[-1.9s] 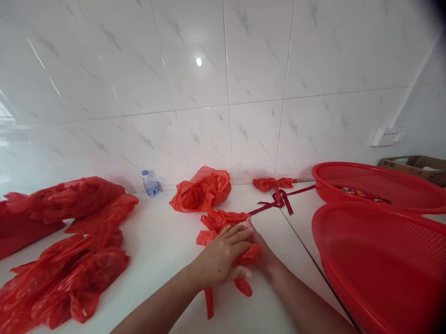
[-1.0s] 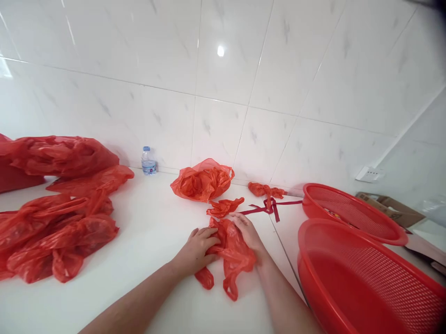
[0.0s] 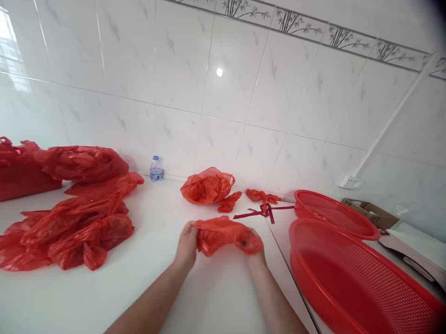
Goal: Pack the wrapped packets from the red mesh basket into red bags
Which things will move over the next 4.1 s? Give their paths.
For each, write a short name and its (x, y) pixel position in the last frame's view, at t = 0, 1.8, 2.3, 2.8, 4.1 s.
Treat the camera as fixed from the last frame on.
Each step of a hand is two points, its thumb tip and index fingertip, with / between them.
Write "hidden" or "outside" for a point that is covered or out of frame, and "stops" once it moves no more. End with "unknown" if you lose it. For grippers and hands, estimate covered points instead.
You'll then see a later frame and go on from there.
red plastic bag: (223, 235) (227, 244) (224, 263) (222, 250) (222, 245)
right hand: (238, 230)/(238, 229) (265, 233)/(261, 227) (242, 267)/(242, 264) (243, 278)/(226, 251) (232, 244)/(233, 226)

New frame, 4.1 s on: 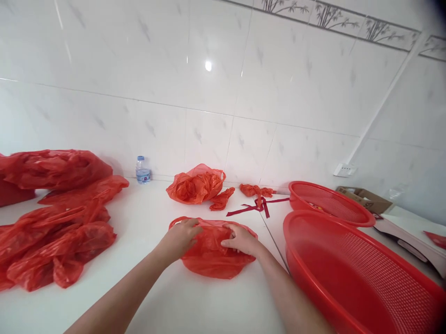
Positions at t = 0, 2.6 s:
red mesh basket: (330, 204) (305, 197)
left hand: (193, 237)/(203, 235) (181, 220)/(183, 219)
right hand: (223, 245)/(224, 226) (293, 188)/(292, 191)

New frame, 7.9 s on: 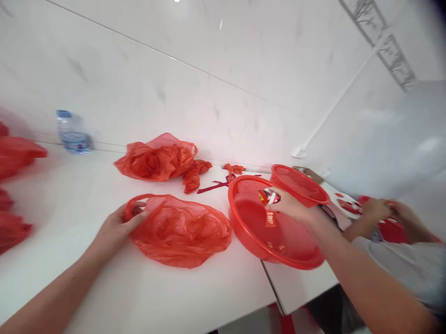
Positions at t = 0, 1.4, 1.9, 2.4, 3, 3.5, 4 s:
red plastic bag: (180, 230) (170, 232) (168, 231) (169, 233) (171, 235) (176, 217) (176, 215)
bunch of red wrapped packets: (270, 198) (164, 228) (164, 228) (164, 228) (164, 228) (175, 210) (168, 210)
small orange wrapped packet: (281, 249) hidden hidden (261, 208) (190, 224) (195, 202) (186, 202)

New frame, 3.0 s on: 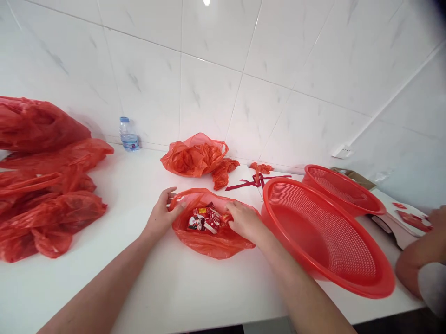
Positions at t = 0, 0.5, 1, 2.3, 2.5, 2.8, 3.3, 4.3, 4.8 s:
red plastic bag: (211, 225) (214, 210) (213, 208) (208, 210) (211, 208) stops
bunch of red wrapped packets: (205, 219) (213, 203) (207, 202) (203, 207) (210, 206) (207, 201) (205, 204) stops
small orange wrapped packet: (226, 218) (230, 198) (221, 197) (221, 203) (222, 202) (220, 197) (218, 199) hidden hidden
left hand: (184, 201)/(179, 188) (210, 225)/(217, 218) (207, 220)/(214, 216) (173, 190)/(168, 181) (207, 210)/(214, 195) (215, 211)/(217, 213) (209, 209)/(209, 215) (200, 201)/(200, 203) (204, 207)/(209, 208)
right hand: (232, 218)/(226, 214) (232, 202)/(228, 198) (224, 208)/(219, 206) (224, 210)/(225, 215) (225, 208)/(227, 214) (225, 210)/(222, 202) (228, 205)/(221, 197) (220, 204)/(216, 197) (231, 198)/(223, 194)

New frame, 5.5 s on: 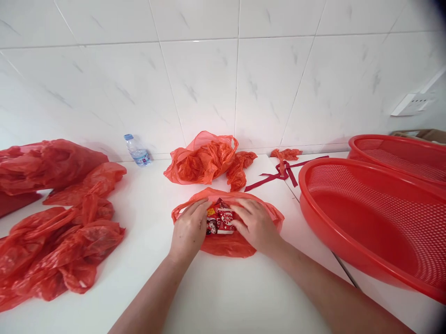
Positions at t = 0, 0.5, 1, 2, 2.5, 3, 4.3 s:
bunch of red wrapped packets: (219, 219) (220, 217) (214, 211) (211, 212) (214, 210) (215, 213) (219, 216)
left hand: (203, 213)/(213, 203) (220, 232)/(214, 203) (215, 216)/(207, 199) (211, 218)/(207, 200) (213, 217)/(207, 198) (210, 213)/(209, 199) (222, 220)/(216, 208)
right hand: (235, 218)/(229, 206) (251, 209)/(238, 202) (238, 216)/(231, 207) (229, 214)/(222, 210) (237, 210)/(226, 203) (234, 211)/(226, 198) (232, 211)/(241, 221)

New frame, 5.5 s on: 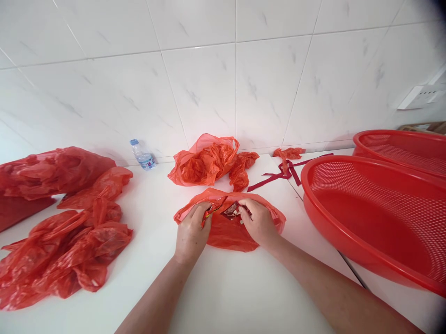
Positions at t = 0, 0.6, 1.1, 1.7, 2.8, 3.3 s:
bunch of red wrapped packets: (224, 211) (228, 215) (232, 216) (222, 218) (228, 214) (223, 216)
left hand: (206, 215)/(211, 205) (207, 220)/(224, 203) (214, 226)/(224, 210) (205, 217)/(218, 204) (212, 215)/(216, 214) (208, 214)/(215, 209)
right hand: (243, 208)/(238, 209) (240, 210)/(233, 210) (242, 218)/(236, 207) (241, 208)/(236, 211) (256, 207)/(251, 202) (257, 202)/(251, 200)

